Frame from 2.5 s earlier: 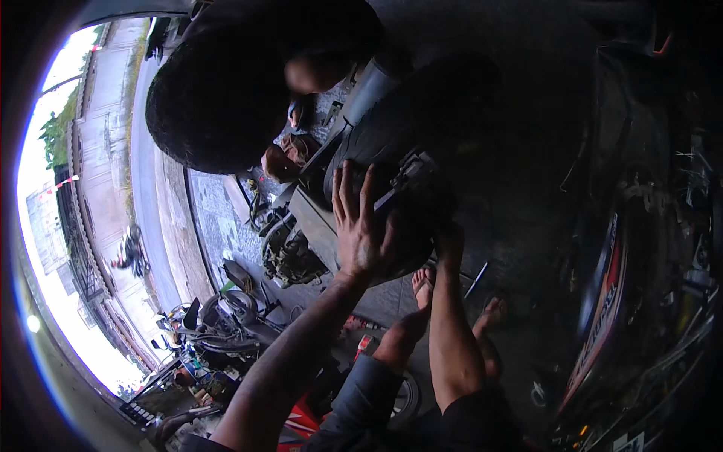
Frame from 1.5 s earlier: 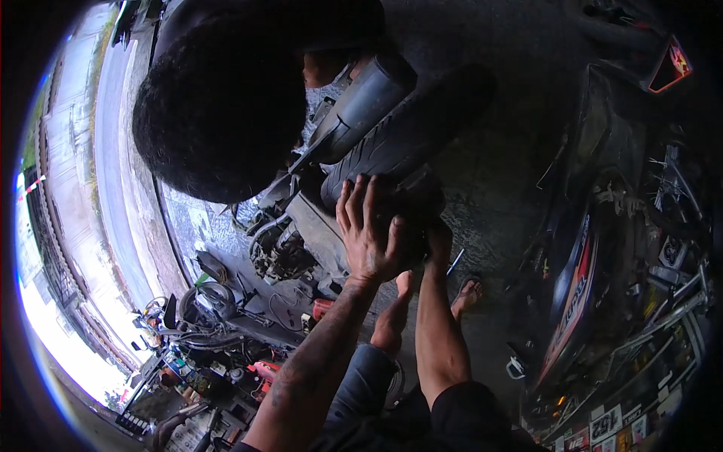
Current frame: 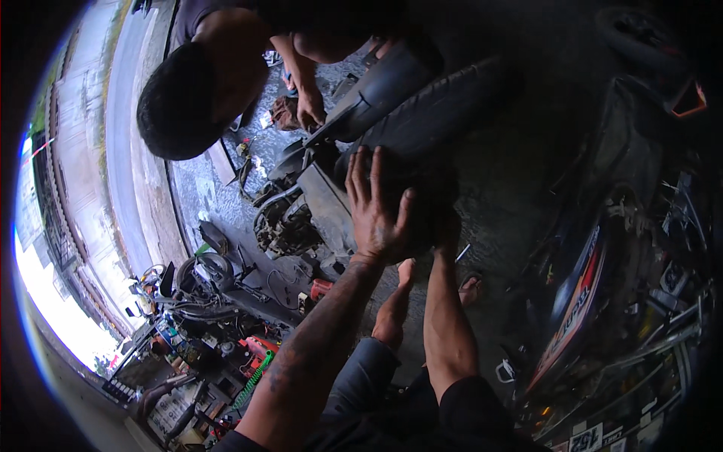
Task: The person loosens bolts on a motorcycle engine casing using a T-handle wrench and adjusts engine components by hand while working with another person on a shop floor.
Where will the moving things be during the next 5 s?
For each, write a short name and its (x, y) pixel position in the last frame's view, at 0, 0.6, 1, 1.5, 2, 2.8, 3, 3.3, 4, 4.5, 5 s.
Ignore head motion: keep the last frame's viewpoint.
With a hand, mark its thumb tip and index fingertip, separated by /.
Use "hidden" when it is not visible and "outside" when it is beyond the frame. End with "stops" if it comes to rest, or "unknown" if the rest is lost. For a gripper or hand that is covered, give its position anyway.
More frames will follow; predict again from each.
long metal bolt: hidden hidden hidden hidden hidden hidden (433, 221) (433, 221) (433, 221) (426, 230) (416, 242)
right hand: (435, 207)/(436, 199) (432, 207)/(433, 201) (432, 206)/(432, 201) (429, 202)/(430, 200) (427, 206)/(428, 205) (454, 285)/(458, 275) (468, 299)/(470, 291) (465, 296)/(466, 293) (438, 228)/(434, 222) (437, 232)/(440, 226) (417, 252)/(419, 245)

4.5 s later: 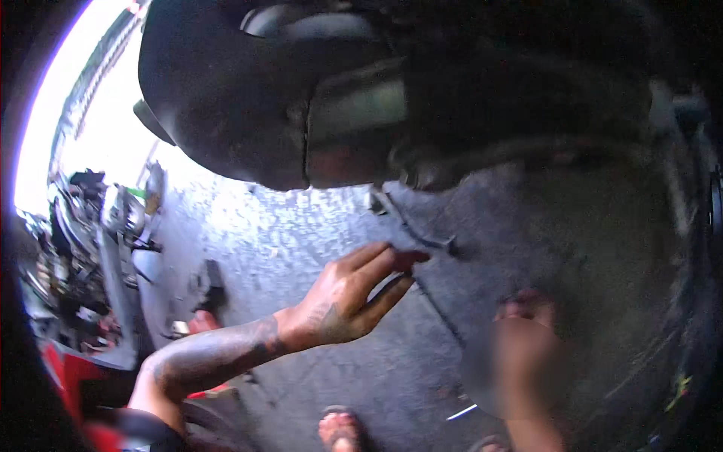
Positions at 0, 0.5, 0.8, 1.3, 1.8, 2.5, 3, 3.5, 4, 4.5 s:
long metal bolt: (497, 288) (517, 271) (493, 219) (361, 36) (397, 24) (425, 18) (428, 20) (455, 18) (450, 16) (443, 15)
left hand: (405, 284)/(416, 261) (255, 232)/(235, 165) (164, 111)/(126, 41) (193, 60)/outside outside unknown
right hand: (510, 307)/(517, 297) (505, 312)/(512, 292) (494, 295)/(501, 269) (426, 92)/(453, 65) (444, 47)/(493, 56) (439, 35)/(485, 35) (448, 22)/(497, 25) (484, 39)/(514, 38) (453, 34)/(521, 46) (451, 23)/(547, 51)

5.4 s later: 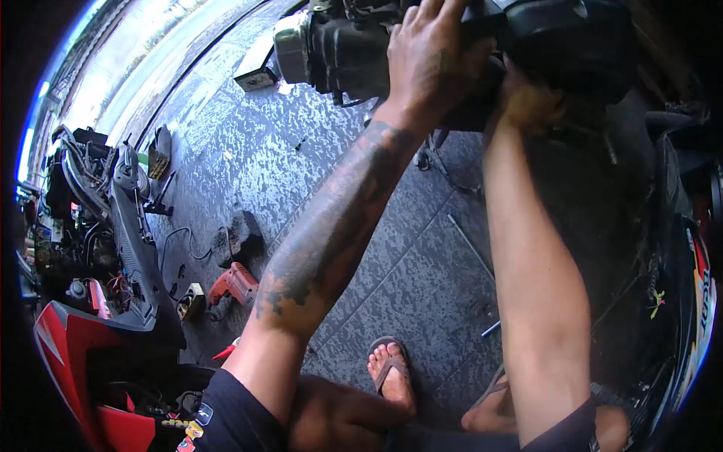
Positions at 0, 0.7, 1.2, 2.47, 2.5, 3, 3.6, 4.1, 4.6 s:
metal T-handle wrench: (479, 260) (479, 260) (479, 260) (535, 271) (543, 269) (568, 186) (566, 155) (562, 158) (573, 166)
left hand: (490, 37)/outside (488, 36)/outside (483, 38)/outside (541, 252)/(534, 276) (554, 245)/(546, 271) (569, 146)/(569, 180) (569, 128)/(577, 164) (590, 159)/(591, 202) (590, 159)/(593, 202)
right hand: (501, 59)/(540, 74) (502, 54)/(541, 70) (504, 54)/(540, 73) (511, 355)/(523, 324) (514, 365)/(528, 332) (572, 270)/(584, 238) (604, 249)/(582, 211) (541, 339)/(552, 274) (562, 299)/(524, 275)

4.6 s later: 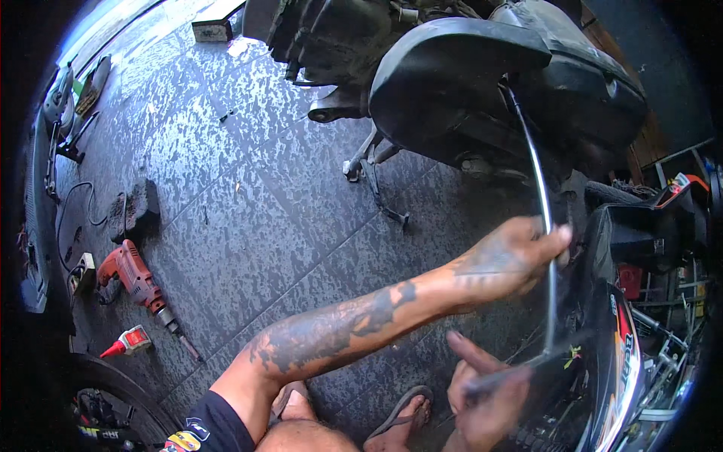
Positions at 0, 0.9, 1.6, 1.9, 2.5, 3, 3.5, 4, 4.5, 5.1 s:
metal T-handle wrench: (550, 237) (544, 232) (541, 231) (553, 247) (547, 252) (459, 291) (358, 311) (362, 304) (387, 301) (402, 316)
left hand: (569, 235)/(554, 275) (573, 242)/(552, 273) (567, 208)/(554, 241) (577, 253)/(560, 281) (565, 301)/(547, 319) (465, 337)/(445, 355) (371, 333)/(363, 343) (374, 329)/(367, 338) (397, 334)/(383, 334) (480, 117)/(502, 74)
right hand: (506, 366)/(461, 332) (510, 384)/(506, 367) (533, 359)/(544, 347) (562, 359)/(493, 349) (516, 378)/(506, 374) (561, 251)/(559, 244) (503, 106)/(520, 128) (509, 125)/(518, 132) (498, 133)/(503, 125) (495, 134)/(502, 109)

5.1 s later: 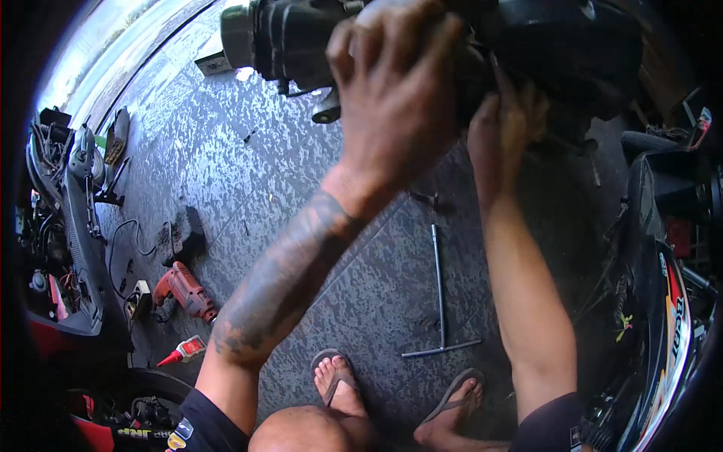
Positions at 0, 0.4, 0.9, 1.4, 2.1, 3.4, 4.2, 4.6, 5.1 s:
left hand: (454, 79)/(454, 29) (463, 13)/outside (490, 63)/(493, 0) (476, 96)/(478, 79) (460, 101)/(445, 85) (445, 94)/(431, 80) (471, 105)/(462, 70) (470, 99)/(452, 68) (450, 78)/(449, 53)
right hand: (491, 94)/(493, 66) (482, 89)/(492, 62) (475, 88)/(492, 65) (454, 90)/(483, 76) (451, 92)/(472, 70) (445, 94)/(460, 78) (461, 96)/(486, 72) (456, 100)/(475, 74) (453, 82)/(461, 72)

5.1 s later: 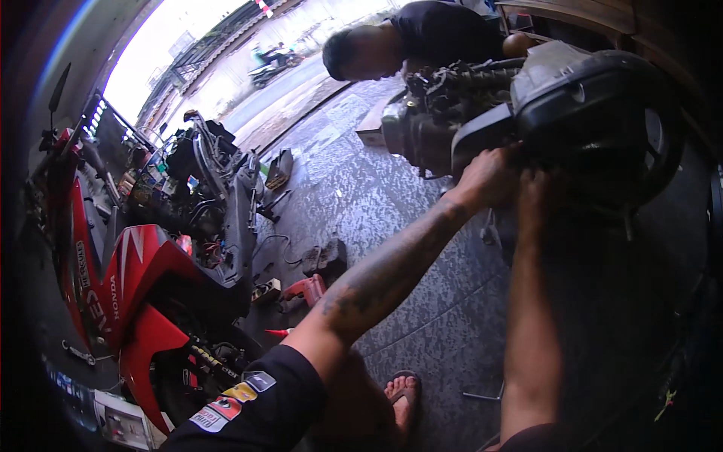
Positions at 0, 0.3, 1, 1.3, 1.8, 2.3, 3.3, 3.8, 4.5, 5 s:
metal T-handle wrench: (493, 393) (493, 393) (493, 393) (493, 393) (493, 393) (493, 393) (537, 252) (530, 229) (538, 231) (551, 230)
left hand: (518, 169)/(520, 150) (520, 181)/(523, 155) (522, 188)/(527, 172) (528, 175)/(530, 155) (522, 173)/(532, 148) (492, 278)/(498, 258) (566, 254)/(579, 271) (570, 223)/(586, 242) (566, 220)/(575, 244) (566, 220)/(576, 251)
right hand: (527, 171)/(535, 162) (526, 171)/(535, 158) (520, 173)/(531, 160) (533, 171)/(539, 156) (533, 172)/(539, 149) (514, 357)/(530, 355) (567, 318)/(580, 284) (572, 290)/(584, 253) (544, 356)/(583, 327) (597, 367)/(563, 349)

